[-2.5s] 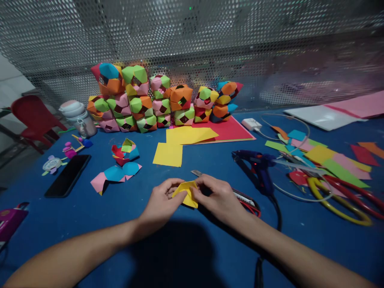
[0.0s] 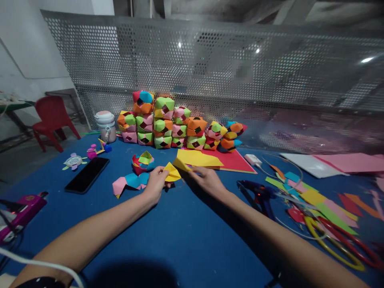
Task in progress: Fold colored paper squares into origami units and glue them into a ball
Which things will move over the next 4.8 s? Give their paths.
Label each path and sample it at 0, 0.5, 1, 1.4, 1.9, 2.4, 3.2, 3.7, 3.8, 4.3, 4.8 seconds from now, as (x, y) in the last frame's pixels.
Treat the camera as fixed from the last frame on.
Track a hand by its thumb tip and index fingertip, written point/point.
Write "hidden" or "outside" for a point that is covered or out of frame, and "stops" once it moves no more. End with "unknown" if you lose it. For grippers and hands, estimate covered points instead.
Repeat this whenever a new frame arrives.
small folded yellow origami unit: (172, 174) (181, 169) stops
yellow paper square: (182, 166) (207, 184) (206, 203) (209, 212) (207, 214) (200, 211) (199, 209) stops
left hand: (170, 173)/(170, 172) (176, 173)/(173, 162) (191, 195)/(194, 189) (187, 202)/(197, 197) (186, 201)/(191, 205) (184, 197)/(186, 201) (182, 196)/(184, 199) stops
right hand: (191, 172)/(189, 175) (219, 183)/(216, 188) (209, 198)/(205, 196) (211, 206)/(207, 203) (215, 214)/(210, 218) (209, 219)/(197, 209) (207, 211)/(201, 209) (206, 219)/(201, 220) stops

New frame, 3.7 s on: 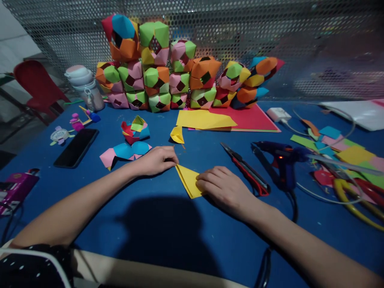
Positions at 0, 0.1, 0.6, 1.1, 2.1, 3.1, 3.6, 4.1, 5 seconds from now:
yellow paper square: (191, 181) (191, 181) (190, 181) (190, 181) (190, 183) (196, 185) (200, 185) (200, 184) (194, 187)
left hand: (176, 164)/(178, 167) (176, 164)/(178, 167) (176, 163)/(178, 166) (175, 164)/(178, 166) (186, 166)/(183, 169) (192, 185)/(187, 186) (188, 186)/(198, 184) (184, 185)/(196, 184) (190, 186)/(189, 175)
right hand: (202, 187)/(197, 188) (202, 188)/(197, 188) (203, 189)/(196, 189) (202, 191)/(195, 190) (201, 194)/(193, 193) (210, 197)/(209, 200) (220, 187)/(206, 184) unknown

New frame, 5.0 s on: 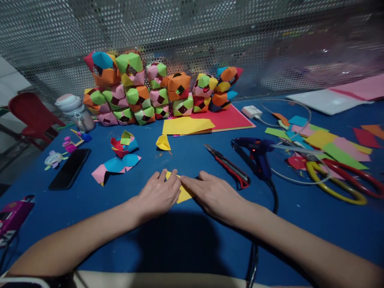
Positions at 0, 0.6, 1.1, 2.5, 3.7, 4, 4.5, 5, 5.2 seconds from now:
yellow paper square: (183, 191) (182, 178) (187, 186) (186, 176) (184, 188) stops
left hand: (179, 190)/(179, 180) (186, 185)/(180, 173) (185, 179)/(178, 191) (167, 172)/(171, 172) (168, 174)/(171, 177) (169, 175)/(172, 177) (169, 175)/(173, 177) (166, 174)/(172, 177) (169, 176)/(172, 178)
right hand: (196, 190)/(181, 182) (198, 181)/(192, 182) (203, 170)/(196, 165) (197, 171)/(198, 174) (196, 189)/(192, 193) (194, 192)/(192, 196) (194, 193)/(194, 199) (198, 201)/(195, 201) (198, 200)/(195, 201)

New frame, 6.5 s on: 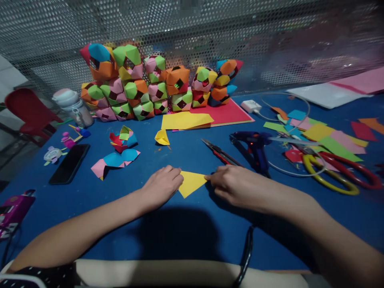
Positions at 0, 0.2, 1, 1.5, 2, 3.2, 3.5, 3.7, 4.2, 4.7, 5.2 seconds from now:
yellow paper square: (188, 182) (189, 183) (185, 182) (189, 184) (184, 163) (182, 174) (182, 182) (182, 183) (183, 180) (186, 179) (186, 170)
left hand: (182, 184)/(179, 184) (183, 185)/(180, 183) (188, 191)/(177, 178) (180, 193)/(187, 171) (170, 165)/(171, 169) (167, 171)/(174, 167) (166, 174)/(180, 169) (169, 174)/(180, 172) (172, 172)/(180, 166) (178, 174)/(183, 168) (175, 162)/(170, 151)
right hand: (213, 186)/(214, 193) (221, 185)/(225, 194) (201, 189)/(197, 187) (198, 188)/(192, 179) (195, 163)/(197, 142) (197, 175)/(183, 160) (199, 179)/(180, 165) (197, 178)/(181, 169) (194, 175)/(185, 167) (192, 171)/(186, 163) (192, 165)/(189, 160)

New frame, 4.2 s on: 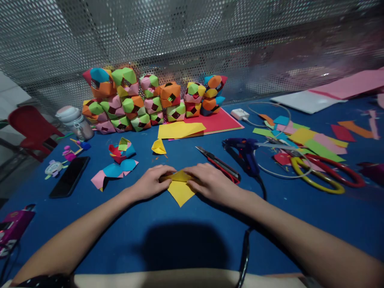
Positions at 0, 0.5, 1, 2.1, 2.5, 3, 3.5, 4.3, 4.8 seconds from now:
yellow paper square: (181, 188) (183, 186) (182, 178) (182, 182) (180, 180) (180, 181) (180, 181) (184, 191) (182, 181)
left hand: (170, 180)/(177, 174) (175, 182)/(180, 176) (172, 170)/(167, 160) (176, 177)/(176, 166) (176, 174)/(177, 164) (178, 178)/(177, 165) (178, 177)/(177, 165) (168, 163)/(176, 167) (178, 175)/(177, 167)
right hand: (191, 182)/(182, 175) (188, 178)/(182, 171) (187, 172)/(185, 168) (185, 173)/(186, 173) (184, 173)/(185, 170) (186, 174)/(185, 171) (186, 172)/(186, 171) (194, 183)/(189, 184) (186, 172)/(187, 163)

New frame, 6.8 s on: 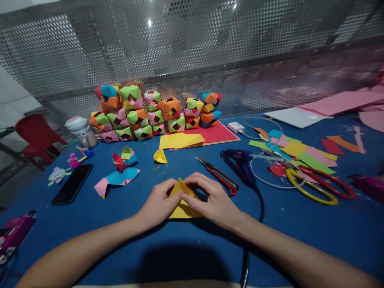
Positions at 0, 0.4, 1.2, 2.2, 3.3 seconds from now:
right hand: (185, 193)/(184, 190) (188, 187)/(186, 190) (187, 189)/(183, 190) (195, 197)/(181, 195) (191, 190)/(185, 187)

